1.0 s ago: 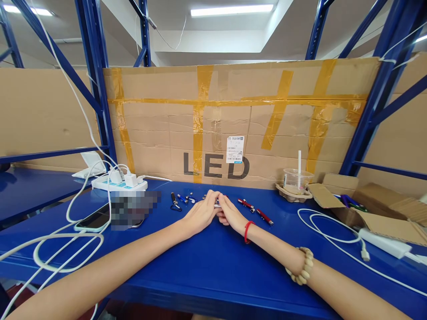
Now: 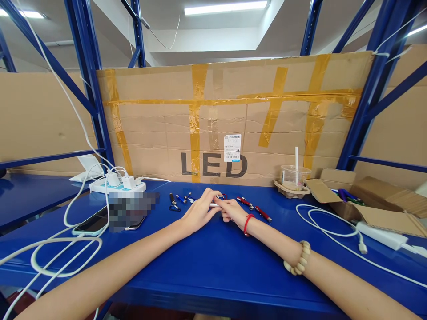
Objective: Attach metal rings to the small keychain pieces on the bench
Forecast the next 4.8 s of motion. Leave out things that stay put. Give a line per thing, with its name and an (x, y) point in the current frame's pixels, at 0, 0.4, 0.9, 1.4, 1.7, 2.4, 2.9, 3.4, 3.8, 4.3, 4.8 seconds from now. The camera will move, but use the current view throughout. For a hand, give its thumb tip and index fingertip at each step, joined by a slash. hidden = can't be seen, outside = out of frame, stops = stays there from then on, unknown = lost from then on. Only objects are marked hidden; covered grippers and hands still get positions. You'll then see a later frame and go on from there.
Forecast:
left hand: (220, 208)/(222, 197) (214, 198)/(216, 200) (215, 201)/(216, 201) (215, 202)/(214, 203) (216, 201)/(216, 198) (199, 185)/(204, 186) (216, 201)/(218, 201) (217, 206)/(220, 206) (217, 204)/(219, 206) (218, 202)/(220, 203) (218, 204)/(219, 207)
right hand: (212, 197)/(221, 209) (217, 193)/(218, 200) (226, 185)/(222, 202) (214, 199)/(217, 210) (214, 199)/(214, 206) (214, 198)/(217, 210) (223, 187)/(214, 201) (221, 190)/(212, 193) (217, 196)/(216, 212) (223, 190)/(217, 188) (218, 194)/(219, 213)

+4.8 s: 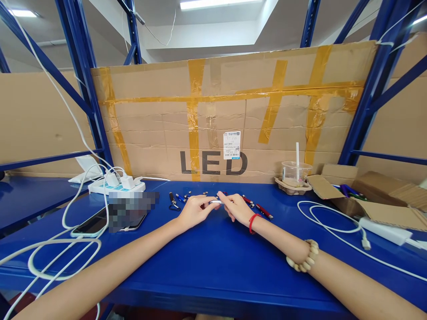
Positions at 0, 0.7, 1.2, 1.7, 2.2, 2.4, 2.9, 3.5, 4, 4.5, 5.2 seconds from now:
left hand: (217, 203)/(219, 205) (216, 206)/(216, 208) (212, 195)/(217, 193) (219, 208)/(216, 211) (220, 211)/(215, 213) (220, 211)/(217, 213) (222, 208)/(221, 205) (216, 201)/(222, 197) (219, 204)/(226, 200) stops
right hand: (218, 193)/(219, 211) (212, 205)/(230, 210) (217, 196)/(228, 206) (231, 183)/(216, 197) (226, 185)/(214, 195) (220, 190)/(217, 200) (220, 189)/(214, 195) (223, 187)/(213, 190) (223, 188)/(210, 201) (221, 192)/(221, 213) (217, 190)/(209, 203)

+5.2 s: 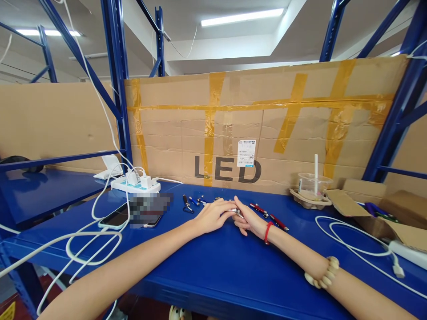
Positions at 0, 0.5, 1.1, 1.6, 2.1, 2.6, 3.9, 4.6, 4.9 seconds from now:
silver-white cylindrical keychain with metal clip: (234, 211) (234, 209) (234, 210) (233, 210) (232, 209) (230, 206) stops
left hand: (234, 211)/(242, 209) (234, 211)/(241, 207) (235, 213)/(241, 206) (234, 212)/(239, 206) (235, 212)/(241, 205) (234, 209)/(236, 204) (231, 205)/(233, 202) stops
right hand: (233, 196)/(224, 208) (234, 199)/(233, 209) (235, 197)/(226, 201) (233, 199)/(232, 208) (234, 202)/(232, 205) (232, 204)/(229, 198) (235, 199)/(233, 202) (236, 196)/(236, 206) (236, 197)/(235, 206)

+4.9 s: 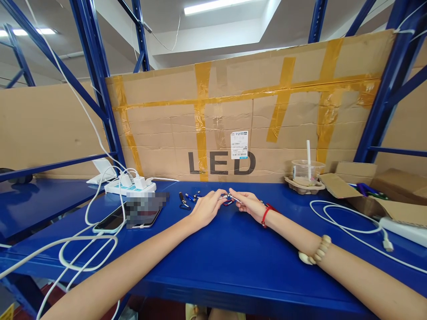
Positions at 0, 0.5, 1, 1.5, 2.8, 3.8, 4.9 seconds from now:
left hand: (225, 198)/(227, 195) (227, 201)/(231, 197) (227, 204)/(230, 202) (228, 201)/(232, 200) (226, 202)/(231, 199) (227, 202)/(231, 201) (229, 204)/(233, 204)
right hand: (230, 190)/(230, 199) (230, 194)/(232, 202) (229, 198)/(232, 203) (229, 197)/(228, 193) (228, 194)/(225, 194) (230, 198)/(224, 194) (228, 202)/(225, 201)

